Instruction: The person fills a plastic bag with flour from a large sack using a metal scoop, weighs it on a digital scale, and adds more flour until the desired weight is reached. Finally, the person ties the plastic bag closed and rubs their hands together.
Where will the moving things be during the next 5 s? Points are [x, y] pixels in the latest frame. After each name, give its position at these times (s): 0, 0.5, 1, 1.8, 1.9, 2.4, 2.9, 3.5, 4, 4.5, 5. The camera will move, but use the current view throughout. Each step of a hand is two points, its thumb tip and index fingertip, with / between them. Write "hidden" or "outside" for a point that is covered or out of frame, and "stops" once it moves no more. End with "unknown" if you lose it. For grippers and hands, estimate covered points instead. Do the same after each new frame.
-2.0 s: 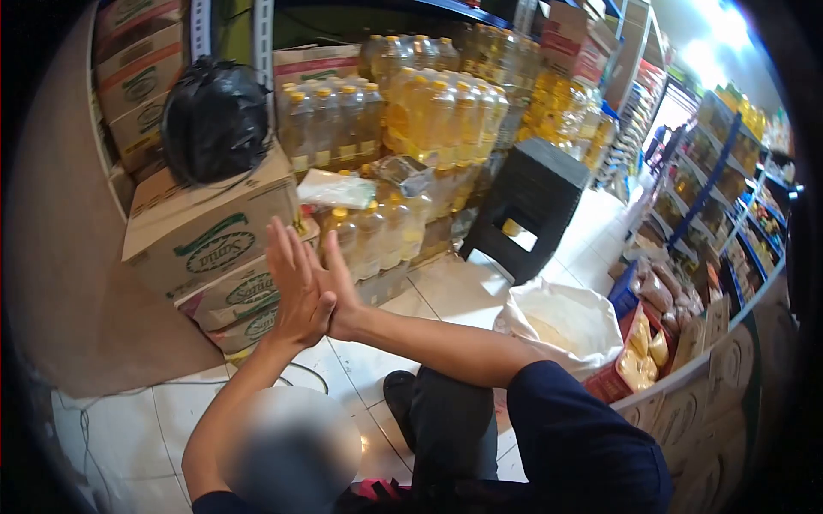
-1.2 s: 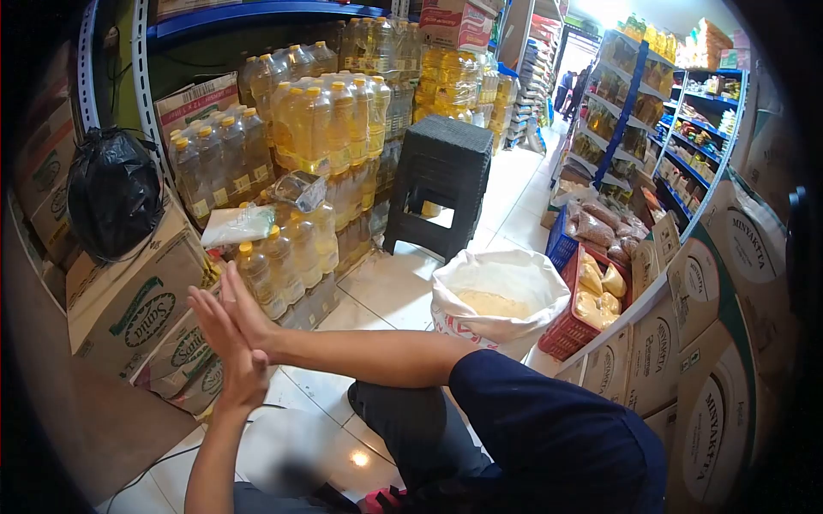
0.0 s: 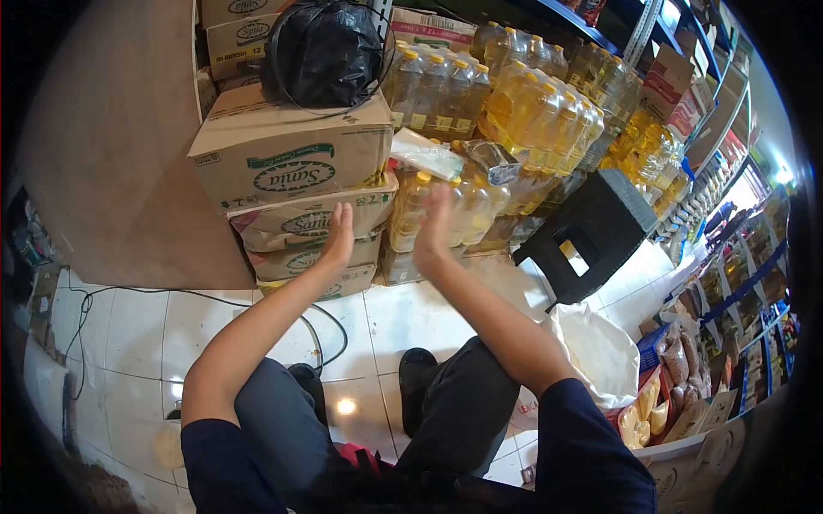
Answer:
left hand: [352, 208]/[347, 207] [390, 218]/[392, 206] [393, 210]/[409, 206] [401, 206]/[409, 202] [403, 209]/[408, 203] [399, 211]/[402, 210] [381, 246]/[384, 234] [363, 211]/[394, 229] [347, 193]/[389, 236] [329, 190]/[392, 256] [314, 190]/[383, 262]
right hand: [435, 188]/[414, 184] [397, 197]/[381, 189] [406, 186]/[411, 179] [399, 199]/[430, 157] [399, 200]/[427, 157] [392, 205]/[396, 167] [377, 232]/[376, 221] [376, 217]/[384, 222] [382, 234]/[380, 237] [370, 248]/[384, 247] [375, 256]/[372, 250]

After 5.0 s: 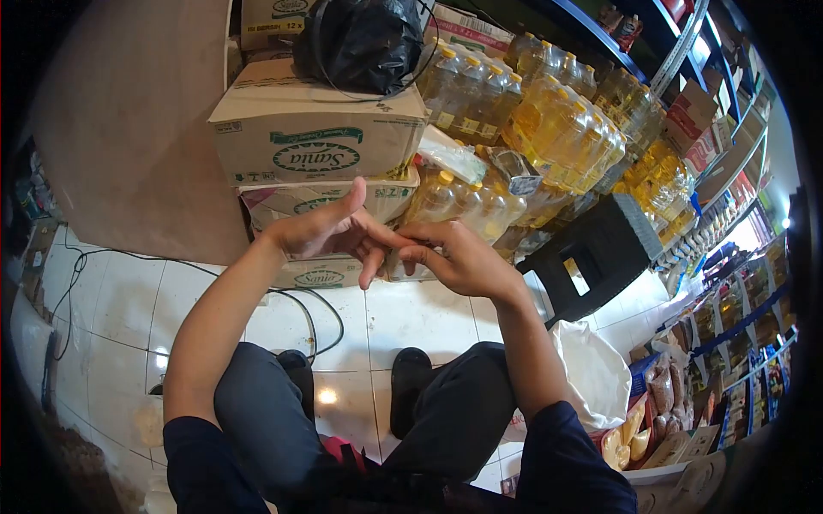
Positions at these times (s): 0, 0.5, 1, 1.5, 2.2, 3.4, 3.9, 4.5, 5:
left hand: [352, 172]/[409, 258] [388, 198]/[441, 248] [345, 172]/[416, 264] [379, 198]/[426, 265] [356, 187]/[413, 275] [358, 190]/[431, 272] [331, 162]/[423, 262] [304, 140]/[421, 221] [379, 243]/[425, 268]
right hand: [404, 250]/[400, 244] [420, 241]/[426, 244] [409, 257]/[409, 254] [414, 253]/[418, 256] [405, 255]/[387, 241] [398, 253]/[401, 232] [413, 252]/[388, 219] [433, 229]/[414, 201] [413, 245]/[411, 260]

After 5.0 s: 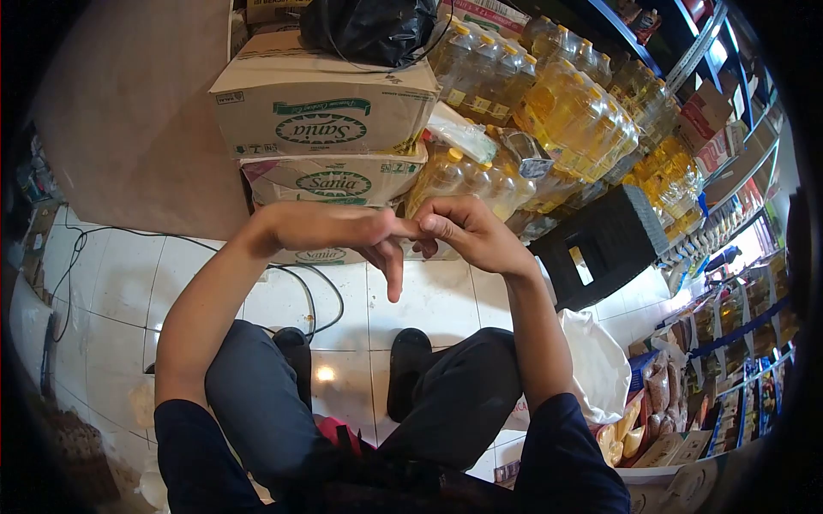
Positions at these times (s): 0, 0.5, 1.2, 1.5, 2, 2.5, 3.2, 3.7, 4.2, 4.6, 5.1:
left hand: [384, 215]/[432, 246] [381, 289]/[421, 240] [384, 300]/[406, 268] [396, 301]/[415, 270] [396, 293]/[420, 247] [398, 286]/[425, 238] [403, 263]/[425, 231] [410, 319]/[435, 300] [411, 321]/[425, 303] [390, 307]/[408, 293] [404, 308]/[428, 280]
right hand: [421, 220]/[417, 237] [425, 237]/[410, 235] [398, 263]/[441, 249] [412, 259]/[422, 256] [436, 243]/[404, 230] [441, 242]/[415, 233] [435, 208]/[431, 196] [418, 249]/[406, 260] [399, 228]/[398, 251] [400, 237]/[398, 248] [413, 227]/[396, 239]

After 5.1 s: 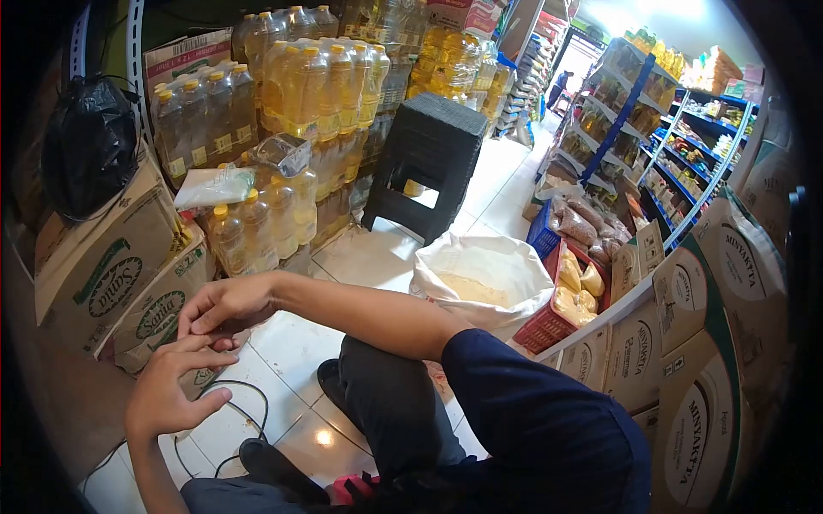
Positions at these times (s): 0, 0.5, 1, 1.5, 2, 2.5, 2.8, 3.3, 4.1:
left hand: [231, 402]/[233, 364] [253, 403]/[250, 377] [238, 386]/[220, 375] [240, 394]/[223, 384] [241, 390]/[227, 378] [248, 396]/[240, 370] [246, 396]/[234, 364] [261, 402]/[252, 367] [252, 394]/[242, 360]
right hand: [191, 333]/[192, 350] [188, 348]/[206, 348] [172, 326]/[186, 339] [182, 332]/[198, 344] [195, 327]/[195, 338] [189, 336]/[203, 346] [197, 330]/[198, 342] [206, 356]/[223, 357] [203, 341]/[213, 341]

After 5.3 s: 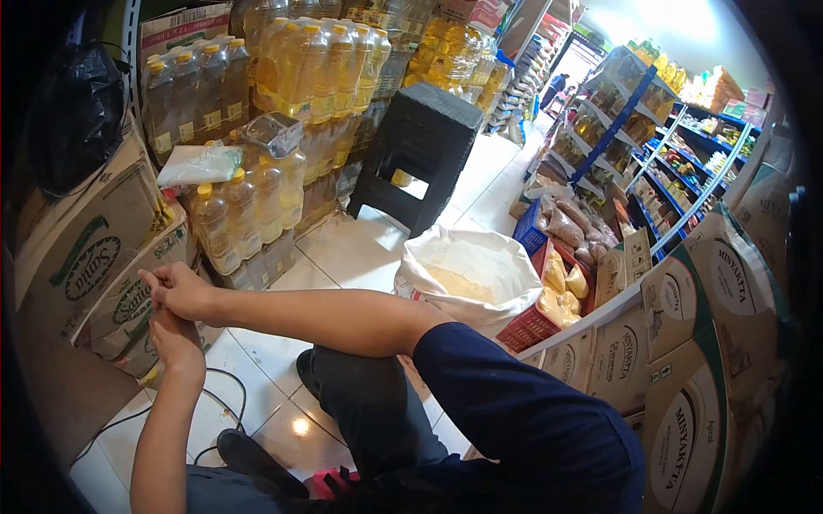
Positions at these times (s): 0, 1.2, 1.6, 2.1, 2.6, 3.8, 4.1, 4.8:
left hand: [176, 300]/[162, 283] [186, 318]/[176, 286] [180, 324]/[170, 300] [183, 324]/[174, 300] [192, 311]/[168, 278] [202, 325]/[187, 278] [197, 332]/[188, 289] [197, 329]/[187, 285]
right hand: [152, 292]/[148, 291] [158, 255]/[161, 278] [154, 274]/[154, 285] [157, 280]/[157, 285] [158, 271]/[157, 280] [160, 269]/[156, 267] [164, 285]/[157, 267] [161, 264]/[160, 266]

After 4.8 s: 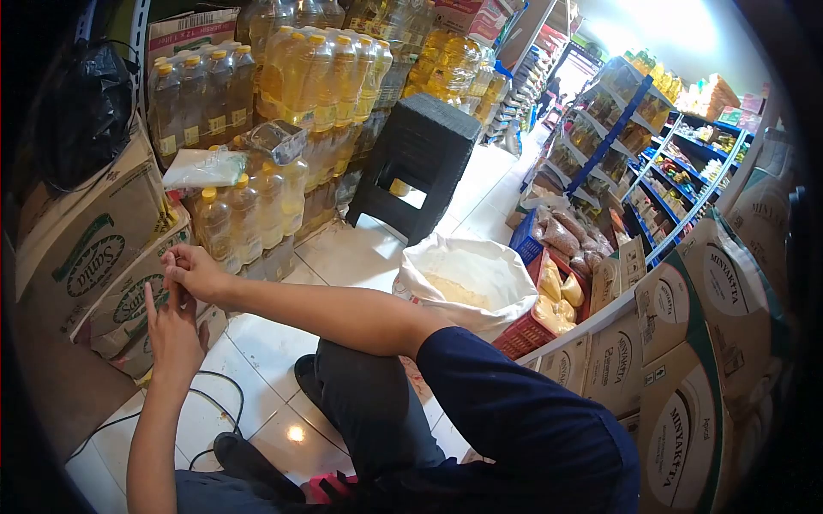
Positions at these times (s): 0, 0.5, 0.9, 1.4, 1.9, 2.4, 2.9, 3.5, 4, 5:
left hand: [199, 329]/[191, 285] [205, 330]/[196, 286] [204, 328]/[194, 277] [203, 338]/[192, 293] [209, 346]/[195, 302] [216, 345]/[199, 296] [180, 297]/[174, 274] [190, 324]/[205, 338] [118, 289]/[139, 274] [124, 268]/[142, 275]
right hand: [166, 264]/[165, 266] [169, 251]/[167, 267] [167, 251]/[165, 265] [165, 268]/[161, 269] [166, 281]/[163, 277] [166, 262]/[168, 281] [184, 319]/[184, 309] [187, 434]/[162, 411] [154, 338]/[131, 311] [172, 358]/[164, 338]

